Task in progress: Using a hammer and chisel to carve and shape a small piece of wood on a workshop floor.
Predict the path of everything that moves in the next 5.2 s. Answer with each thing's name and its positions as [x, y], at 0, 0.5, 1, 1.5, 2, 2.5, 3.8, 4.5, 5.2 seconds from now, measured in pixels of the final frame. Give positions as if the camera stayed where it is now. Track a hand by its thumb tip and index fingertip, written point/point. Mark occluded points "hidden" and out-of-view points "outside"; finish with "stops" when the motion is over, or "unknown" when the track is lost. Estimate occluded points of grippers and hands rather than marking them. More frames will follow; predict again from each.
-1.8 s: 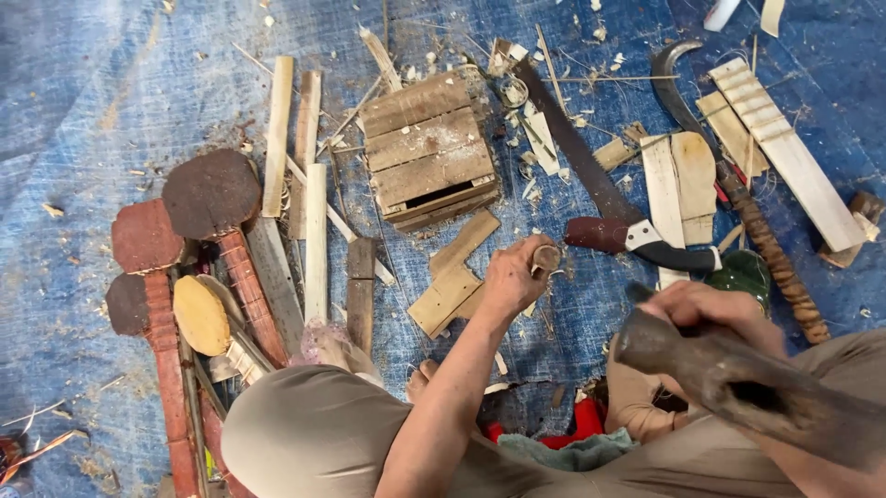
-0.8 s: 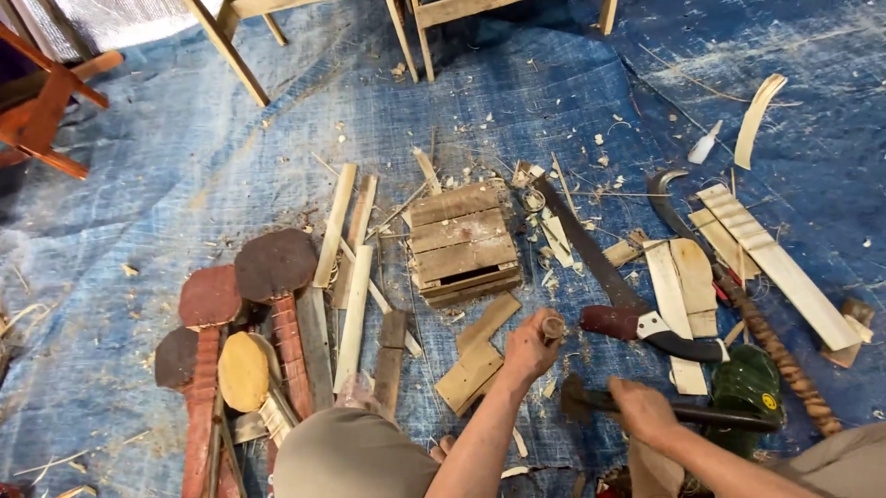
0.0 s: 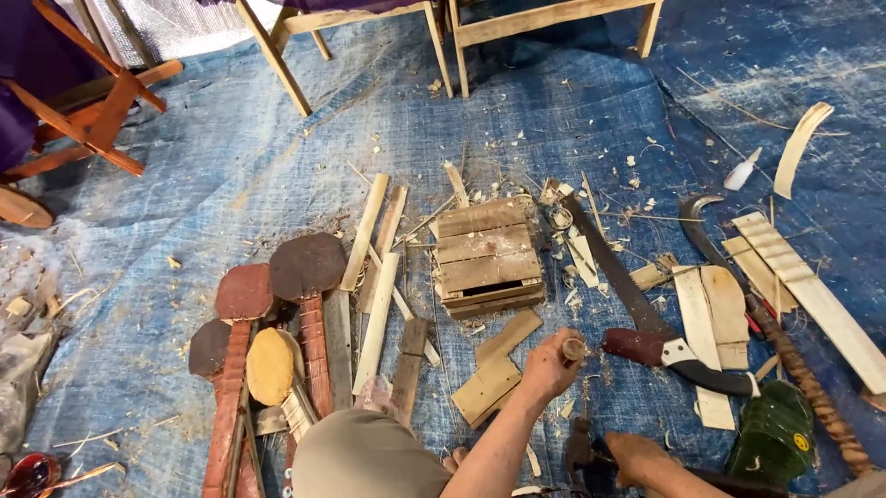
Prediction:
claw hammer: [648, 465] [647, 462] [643, 457] [644, 453] [653, 455] [653, 455] [664, 475] [688, 446] [791, 402]
wooden-handled chisel: [569, 353] [573, 353] [570, 351] [572, 353] [573, 354] [571, 350] [571, 333] [581, 332] [594, 348]
left hand: [580, 365]/[579, 341] [580, 364]/[581, 340] [576, 361]/[578, 339] [576, 360]/[579, 339] [579, 361]/[582, 339] [575, 353]/[582, 339] [589, 348]/[580, 329] [601, 347]/[593, 326] [599, 355]/[602, 343]
right hand: [628, 488]/[618, 459] [635, 487]/[617, 455] [632, 485]/[615, 461] [627, 477]/[612, 454] [585, 421]/[590, 422] [540, 404]/[540, 406] [655, 491]/[649, 467] [672, 473]/[668, 448] [690, 407]/[695, 389]

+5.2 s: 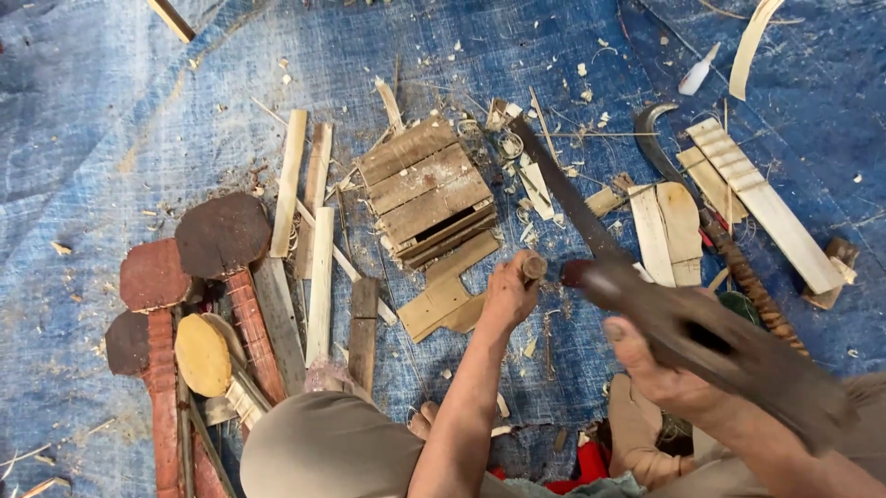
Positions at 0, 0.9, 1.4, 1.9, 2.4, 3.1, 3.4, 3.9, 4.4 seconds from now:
claw hammer: [699, 343] [570, 283] [625, 280] [610, 288] [606, 287] [600, 289] [600, 288] [597, 294] [592, 293]
wooden-handled chisel: [530, 271] [522, 279] [507, 264] stops
left hand: [536, 277]/[538, 265] [531, 285]/[527, 272] [524, 275]/[518, 252] stops
right hand: [613, 328]/[618, 310] [576, 303]/[583, 280] [601, 306]/[621, 283] [592, 315]/[604, 291] [590, 318]/[600, 298] [586, 322]/[594, 299] [586, 323]/[592, 301] [581, 323]/[586, 303] [582, 329]/[587, 308]

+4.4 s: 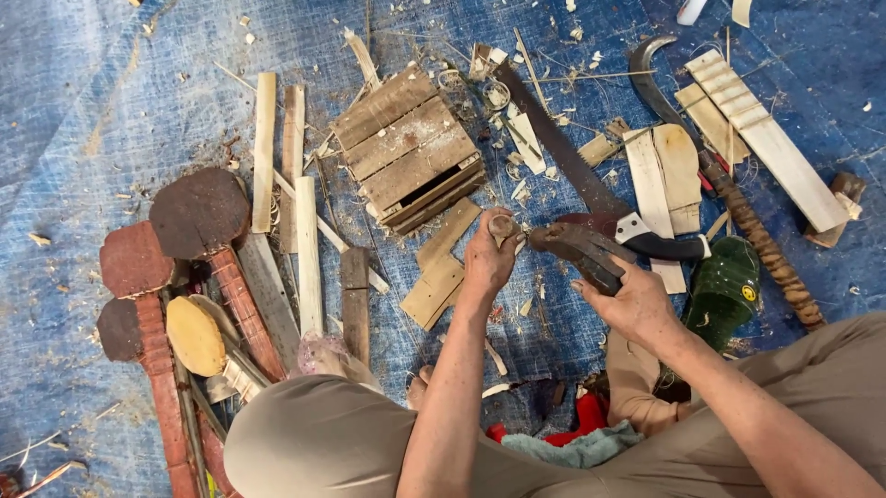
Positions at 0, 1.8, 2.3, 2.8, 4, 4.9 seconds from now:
claw hammer: [587, 256] [583, 255] [588, 245] [639, 285] [659, 322] [659, 322]
wooden-handled chisel: [503, 230] [523, 235] [519, 232] [517, 234] [534, 243] [580, 228]
flat notched wood piece: [440, 275] [440, 275] [440, 275] [440, 275] [440, 275] [468, 287]
left hand: [524, 237]/[510, 216] [530, 238]/[530, 220] [531, 239]/[526, 224] [525, 239]/[522, 215] [553, 250]/[526, 226] [506, 305]/[479, 267]
right hand: [584, 288]/[589, 266] [599, 291]/[604, 248] [601, 283]/[605, 252] [600, 268]/[595, 272] [552, 277]/[565, 226] [582, 221]/[593, 216]

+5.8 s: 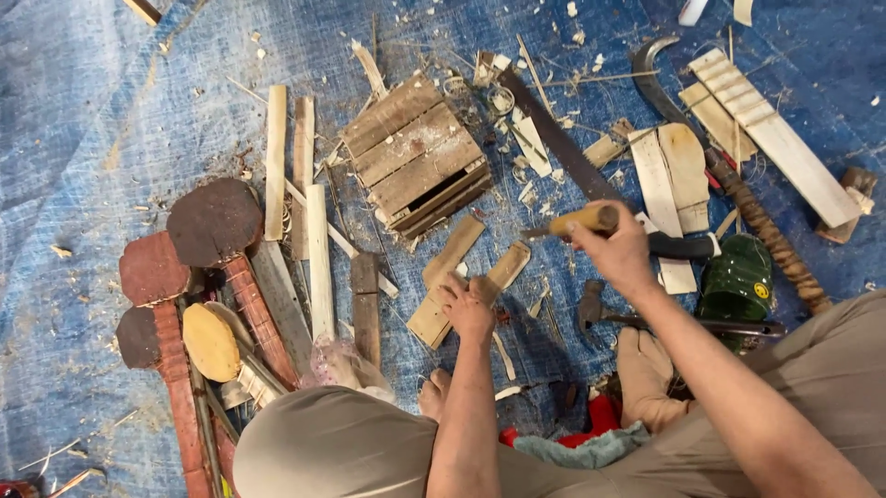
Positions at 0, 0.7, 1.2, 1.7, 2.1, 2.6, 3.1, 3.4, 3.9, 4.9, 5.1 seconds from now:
claw hammer: [653, 322] [653, 322] [653, 322] [653, 322] [653, 322] [653, 322] [653, 317] [654, 301] [701, 262] [551, 244] [646, 214]
wooden-handled chisel: [570, 224] [553, 230] [542, 228] [539, 229] [520, 230] [513, 228] [515, 230] [513, 232] [522, 236] [520, 248] [523, 233]
left hand: [491, 310]/[475, 282] [476, 294]/[483, 277] [476, 296]/[481, 281] [476, 298]/[479, 286] [484, 286]/[479, 271] [524, 235]/[514, 203] [529, 235]/[515, 213] [533, 237]/[514, 213] [531, 243]/[523, 219] [535, 241]/[521, 223] [526, 245]/[524, 225]
right hand: [569, 224]/[585, 203] [547, 237]/[561, 216] [528, 237]/[545, 216] [521, 241]/[537, 221] [507, 237]/[523, 225] [512, 243]/[522, 217] [620, 309]/[620, 312] [621, 301]/[618, 288] [603, 255]/[610, 241] [574, 272]/[578, 254] [583, 258]/[589, 227]

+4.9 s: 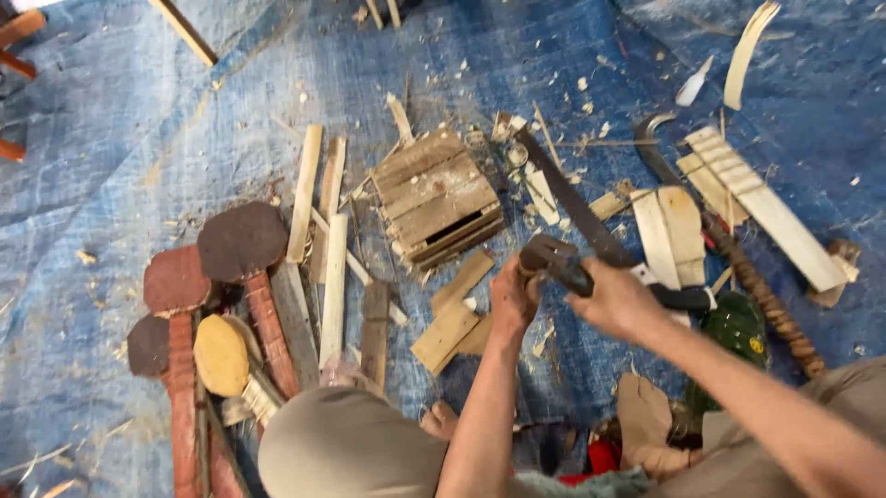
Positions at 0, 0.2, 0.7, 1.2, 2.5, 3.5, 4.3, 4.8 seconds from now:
claw hammer: [561, 267] [656, 228] [566, 259] [565, 267] [608, 273] [604, 273] [585, 263] [564, 264]
wooden-handled chisel: [527, 274] [531, 261] [524, 267] [529, 268] [503, 266] [516, 264] [528, 270] [527, 267]
left hand: [542, 269]/[531, 250] [533, 273]/[533, 254] [534, 275]/[528, 261] [542, 276]/[537, 268] [525, 271]/[515, 251] [535, 268]/[526, 252] [534, 273]/[531, 271] [536, 275]/[533, 260]
right hand: [577, 302]/[581, 286] [593, 278]/[599, 250] [575, 293]/[578, 278] [576, 299]/[588, 282] [597, 301]/[608, 286] [592, 303]/[603, 288] [587, 295]/[589, 282] [572, 301]/[581, 279]

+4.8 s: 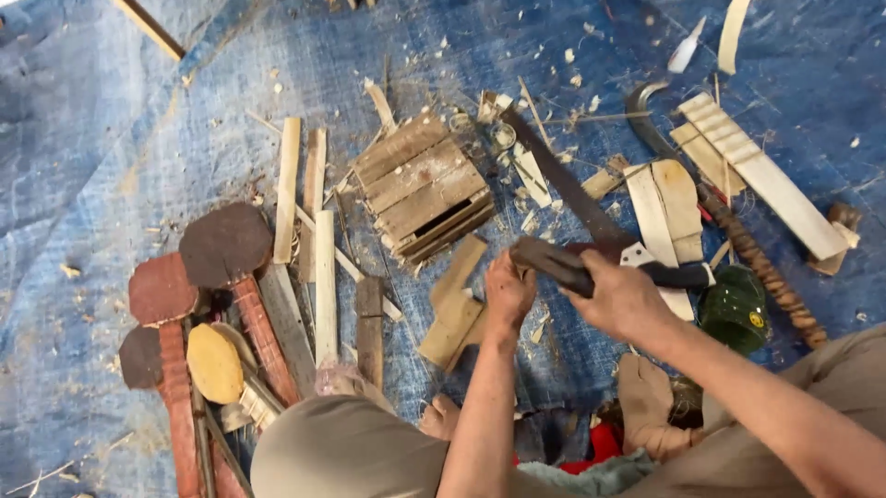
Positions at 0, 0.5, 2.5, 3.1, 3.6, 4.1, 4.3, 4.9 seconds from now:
claw hammer: [556, 266] [557, 273] [560, 282] [559, 277] [596, 279] [593, 279] [589, 285] [583, 296]
wooden-handled chisel: [521, 267] [515, 274] [524, 275] [522, 270] [481, 268] [500, 315] [488, 328] [470, 301]
left hand: [530, 274]/[527, 259] [527, 272]/[523, 263] [538, 276]/[534, 255] [534, 267]/[528, 258] [499, 265]/[483, 256] [503, 306]/[501, 303] [497, 317]/[492, 305] [497, 296]/[469, 277]
right hand: [568, 300]/[576, 277] [578, 294]/[578, 270] [584, 312]/[587, 287] [596, 295]/[601, 291] [601, 298]/[609, 277] [593, 306]/[607, 294] [595, 309]/[609, 296] [585, 319]/[602, 300]

